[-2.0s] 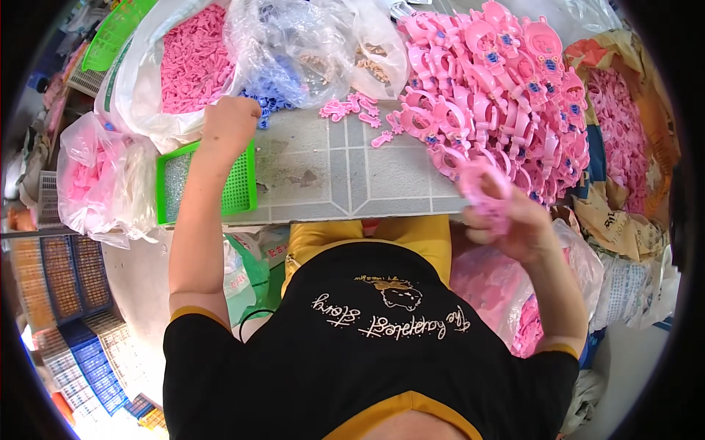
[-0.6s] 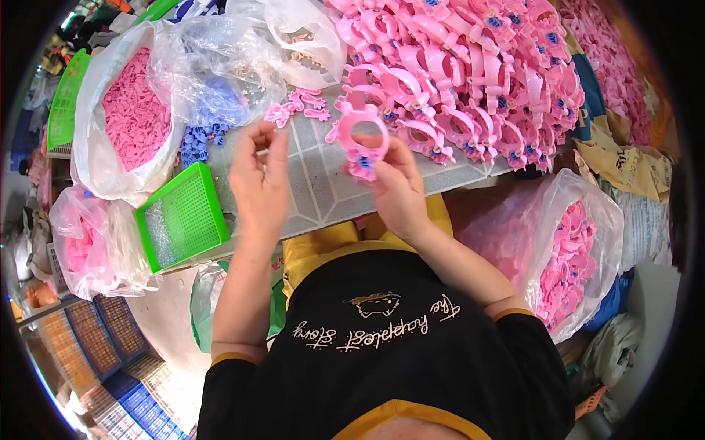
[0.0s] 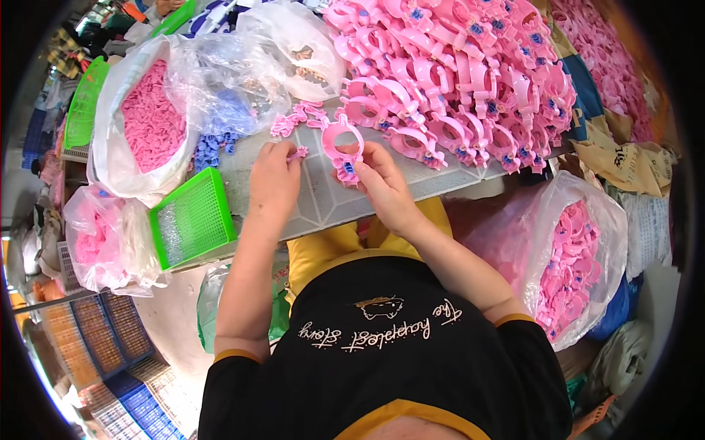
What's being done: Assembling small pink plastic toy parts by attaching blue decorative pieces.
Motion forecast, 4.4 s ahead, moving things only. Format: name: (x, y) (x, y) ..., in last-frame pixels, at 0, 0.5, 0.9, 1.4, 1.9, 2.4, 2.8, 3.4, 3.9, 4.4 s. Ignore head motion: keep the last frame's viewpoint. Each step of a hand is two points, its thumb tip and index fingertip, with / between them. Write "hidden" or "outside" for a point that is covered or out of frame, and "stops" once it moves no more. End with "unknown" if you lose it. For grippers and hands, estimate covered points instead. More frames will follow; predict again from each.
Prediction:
pink ring-shaped toy frame with blue decoration: (344, 148) (336, 151) (336, 151) (313, 128) (313, 147) (312, 154) (314, 150) (301, 137) stops
bunch of tiny beige pieces: hidden hidden hidden hidden hidden hidden hidden hidden (276, 80) (265, 93)
left hand: (299, 156)/(295, 149) (287, 74)/(290, 69) (295, 70)/(299, 62) (289, 106)/(291, 92) (298, 144)/(304, 135) (306, 159)/(310, 148) (306, 150)/(308, 140) (240, 99)/(241, 98) (275, 82)/(276, 76) (250, 96)/(254, 89)
right hand: (357, 165)/(346, 147) (349, 166)/(337, 152) (345, 170)/(336, 154) (336, 137)/(320, 126) (325, 132)/(307, 143) (324, 143)/(308, 150) (328, 137)/(309, 144) (320, 141)/(305, 141) stops

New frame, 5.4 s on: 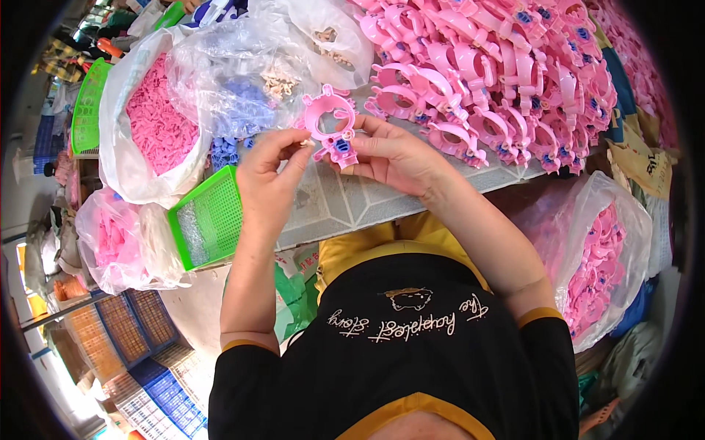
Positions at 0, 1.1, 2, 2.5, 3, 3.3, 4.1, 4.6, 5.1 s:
pink ring-shaped toy frame with blue decoration: (332, 124) (331, 127) (357, 133) (381, 163) (370, 229) (369, 231) (366, 222) (360, 168) (369, 180)
small pink plastic limb piece: (321, 154) (321, 154) (321, 154) (322, 154) (365, 196) (366, 197) (364, 188) hidden hidden
tiny beige plastic piece: (310, 142) (331, 144) hidden hidden hidden hidden hidden hidden hidden
left hand: (308, 148)/(305, 134) (326, 152)/(324, 139) (247, 147)/(240, 141) (321, 155)/(319, 142) (353, 191)/(355, 177) (357, 193)/(362, 177) (358, 192)/(363, 177) (250, 144)/(245, 144) (296, 135)/(293, 125)
right hand: (352, 137)/(335, 124) (350, 144)/(338, 127) (357, 147)/(357, 138) (380, 183)/(384, 154) (389, 226)/(382, 211) (387, 224)/(380, 212) (385, 212)/(375, 199) (379, 187)/(372, 153) (390, 192)/(384, 165)

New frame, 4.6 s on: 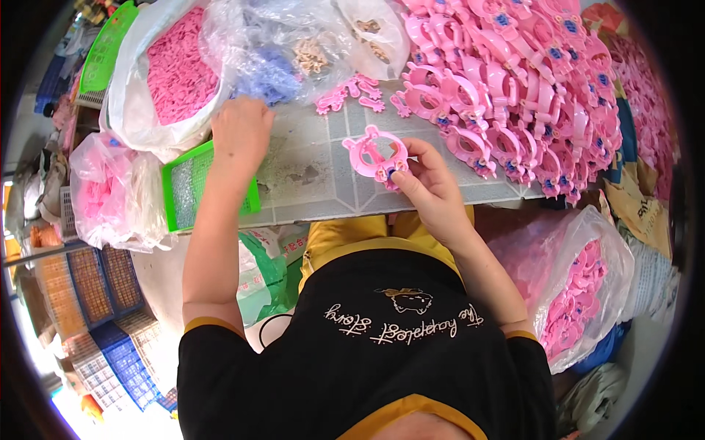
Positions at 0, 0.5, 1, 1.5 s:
pink ring-shaped toy frame with blue decoration: (378, 155) (383, 168) (383, 170) (373, 192)
small pink plastic limb piece: (325, 103) (325, 103) (312, 117) (377, 152)
left hand: (267, 111)/(260, 111) (315, 113)/(313, 103) (304, 128)/(301, 112) (365, 156)/(366, 145)
right hand: (393, 176)/(392, 143) (401, 184)/(400, 157) (401, 184)/(401, 158) (399, 203)/(388, 186)

